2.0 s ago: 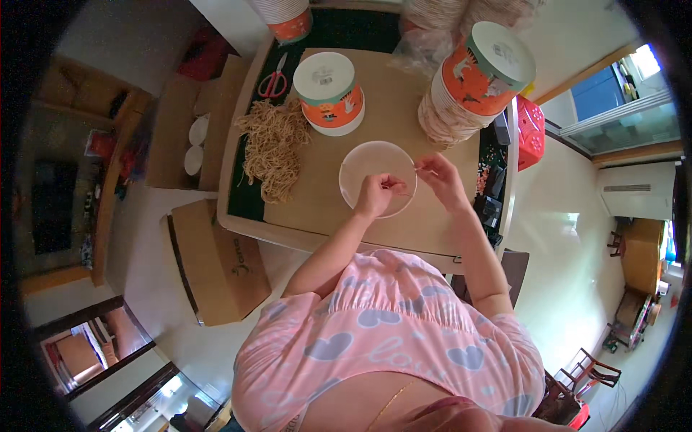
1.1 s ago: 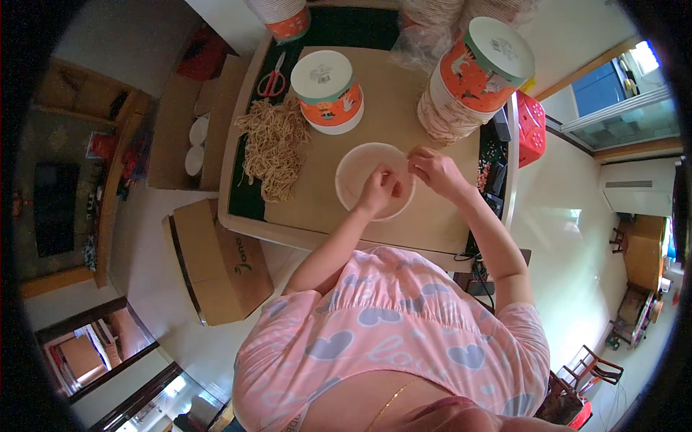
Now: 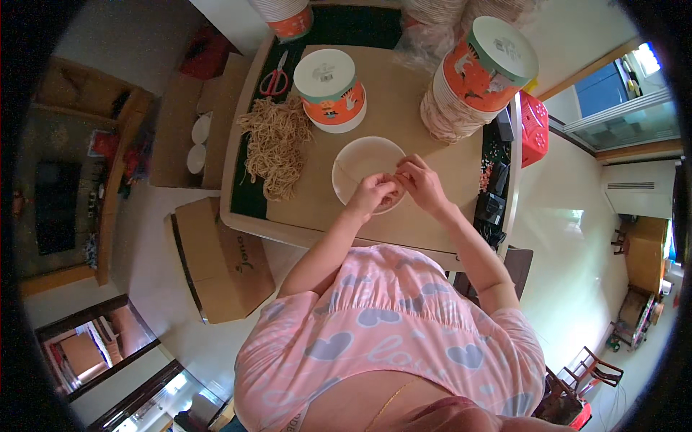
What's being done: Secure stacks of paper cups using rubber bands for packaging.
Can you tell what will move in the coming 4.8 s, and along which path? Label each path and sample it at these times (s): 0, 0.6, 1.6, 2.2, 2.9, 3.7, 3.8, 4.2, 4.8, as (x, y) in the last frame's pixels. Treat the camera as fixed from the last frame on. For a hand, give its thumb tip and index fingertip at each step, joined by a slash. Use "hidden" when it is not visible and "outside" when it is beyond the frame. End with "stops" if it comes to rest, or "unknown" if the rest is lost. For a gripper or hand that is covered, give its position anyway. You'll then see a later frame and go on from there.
left hand: (392, 179)/(393, 183) (390, 172)/(392, 175) (386, 174)/(387, 174) (389, 175)/(391, 172) (381, 169)/(383, 171) (387, 168)/(389, 170) stops

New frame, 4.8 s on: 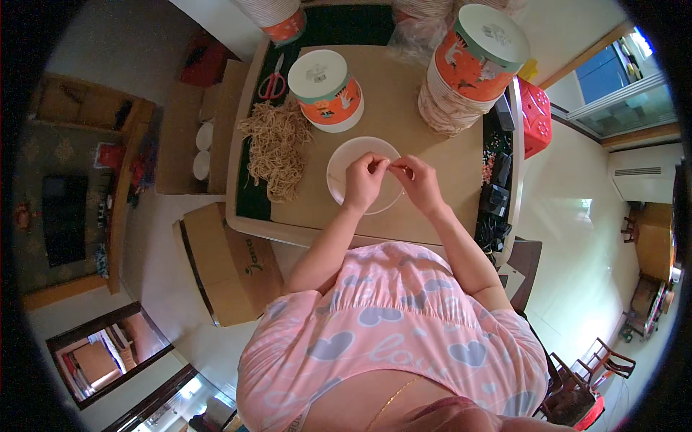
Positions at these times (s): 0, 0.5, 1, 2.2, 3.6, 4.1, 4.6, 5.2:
orange paper tub with white interior: (364, 175) (364, 175) (375, 189) (375, 157) (481, 51) stops
orange paper tub with white interior: (323, 87) (323, 87) (323, 87) (323, 87) (323, 87) (323, 87) (329, 75) (305, 44)
left hand: (385, 161)/(383, 163) (389, 168)/(389, 173) (365, 163)/(368, 167) (333, 158)/(332, 137) (438, 52)/(453, 18) (297, 120)/(287, 105) (307, 115)/(297, 89) (286, 102)/(265, 71)
right hand: (395, 170)/(395, 164) (403, 173)/(403, 168) (413, 174)/(414, 170) (411, 138)/(398, 129) (519, 74)/(507, 47) (394, 122)/(387, 101) (378, 111)/(373, 85) (356, 98)/(350, 58)

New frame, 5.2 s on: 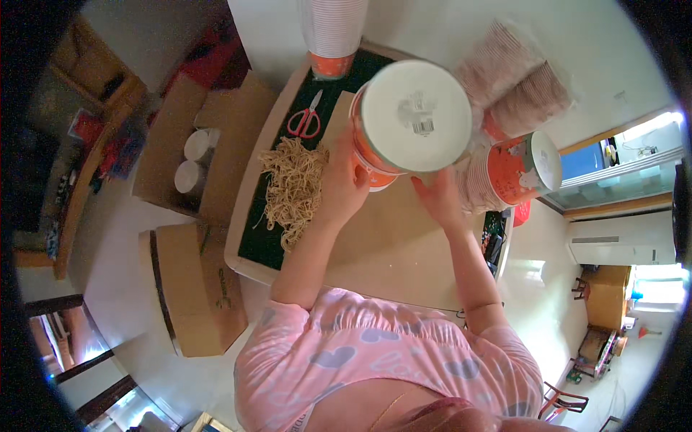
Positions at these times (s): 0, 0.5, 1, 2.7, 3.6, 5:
orange paper tub with white interior: (409, 119) (408, 206) (374, 257) (392, 253) stops
orange paper tub with white interior: hidden (416, 236) (367, 253) (482, 227) (455, 239) (455, 239)
left hand: (361, 166)/(353, 126) (361, 256)/(362, 218) (333, 250)/(326, 249) (330, 216)/(325, 214) (286, 153)/(285, 148) (396, 283)/(402, 269)
right hand: (417, 179)/(431, 143) (462, 221)/(461, 200) (419, 243)/(416, 232) (504, 243)/(505, 238) (527, 354)/(520, 359) (564, 346)/(555, 343)

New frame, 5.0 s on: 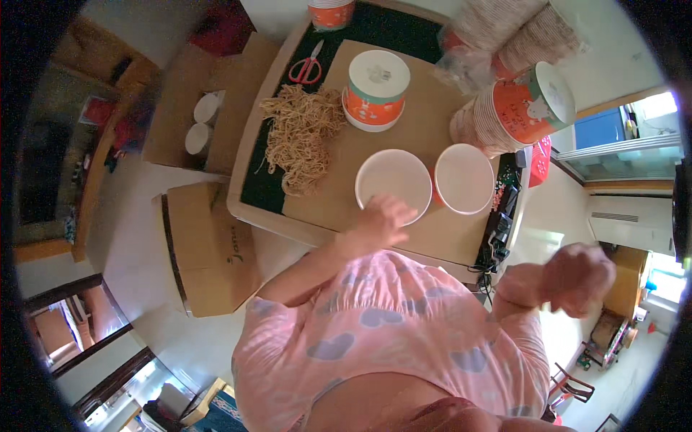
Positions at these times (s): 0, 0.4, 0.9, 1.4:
short beige string: hidden (415, 213) (412, 223) (407, 225)
left hand: (397, 224)/(404, 208) (381, 225)/(390, 211) (403, 230)/(402, 225) (402, 228)/(400, 225)
right hand: (586, 294)/(576, 288) (421, 225)/(419, 223) (421, 232)/(421, 223) (413, 230)/(415, 226)

